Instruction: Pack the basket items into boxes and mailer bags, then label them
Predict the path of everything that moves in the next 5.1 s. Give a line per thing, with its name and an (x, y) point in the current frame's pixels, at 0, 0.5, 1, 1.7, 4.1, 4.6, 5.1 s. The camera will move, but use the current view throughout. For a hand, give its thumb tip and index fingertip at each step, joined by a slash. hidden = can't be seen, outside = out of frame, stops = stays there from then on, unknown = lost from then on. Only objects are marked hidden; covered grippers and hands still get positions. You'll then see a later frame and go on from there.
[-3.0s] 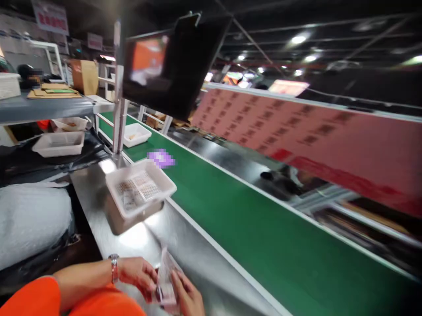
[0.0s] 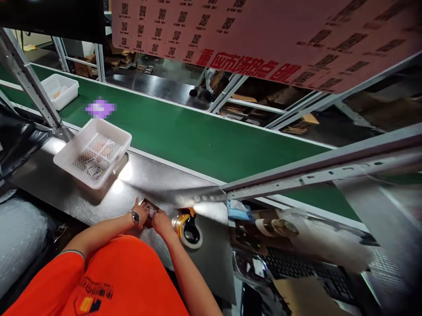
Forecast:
small brown cardboard box: hidden hidden hidden hidden (148, 208) (151, 212) (155, 216)
yellow tape dispenser with tape roll: (188, 228) (188, 228) (188, 228) (188, 228) (188, 228) (188, 224) (183, 218)
left hand: (141, 228)/(150, 213) (141, 227)/(148, 214) (141, 229)/(148, 216) (145, 217)/(147, 203) unknown
right hand: (152, 217)/(150, 217) (149, 215)/(152, 217) (159, 219)/(156, 218) (152, 216)/(149, 209) (144, 215)/(147, 206) (174, 225)/(190, 214) (189, 218)/(185, 209)

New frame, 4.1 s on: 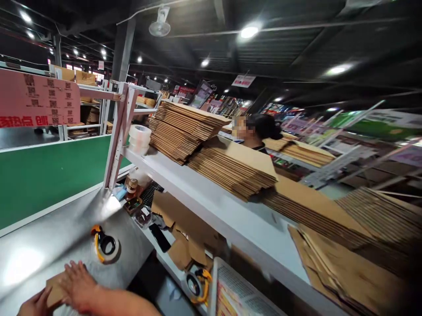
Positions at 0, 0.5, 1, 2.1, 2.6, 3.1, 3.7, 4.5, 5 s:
small brown cardboard box: (58, 289) (64, 287) (70, 285) hidden (63, 298) (65, 296) (65, 296) (70, 284) (47, 303)
yellow tape dispenser with tape roll: (105, 245) (104, 244) (92, 249) (66, 286) (80, 284) (81, 285) (81, 285) (107, 277) (90, 285)
right hand: (58, 304)/(56, 287) (96, 261)/(98, 235) (92, 245)/(89, 239) (67, 276)/(65, 271) (84, 289)/(82, 276) unknown

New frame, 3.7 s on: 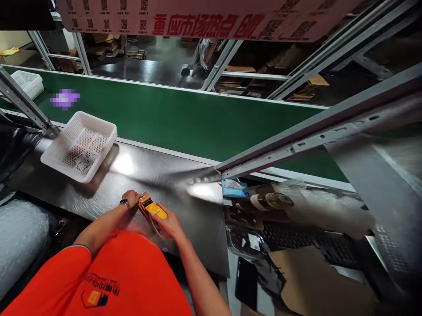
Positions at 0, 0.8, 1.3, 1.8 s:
small brown cardboard box: (142, 204) (148, 202) (135, 197) (132, 196)
yellow tape dispenser with tape roll: (154, 212) (174, 230) (160, 219) (147, 209)
left hand: (142, 195)/(138, 202) (154, 221)/(171, 210) (136, 208)/(146, 194) (124, 202)/(133, 188)
right hand: (153, 215)/(154, 205) (175, 239)/(172, 224) unknown

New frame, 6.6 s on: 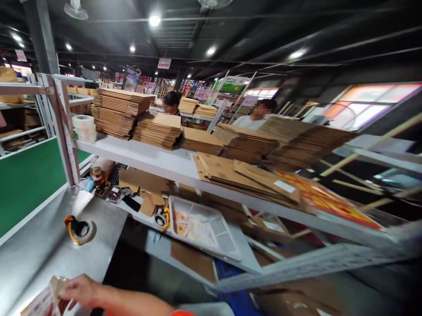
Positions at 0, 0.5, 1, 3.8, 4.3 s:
white shipping label: (41, 303) (70, 275) (78, 243) (60, 284) (52, 312)
right hand: (54, 297)/(62, 299) (77, 273)/(85, 274) unknown

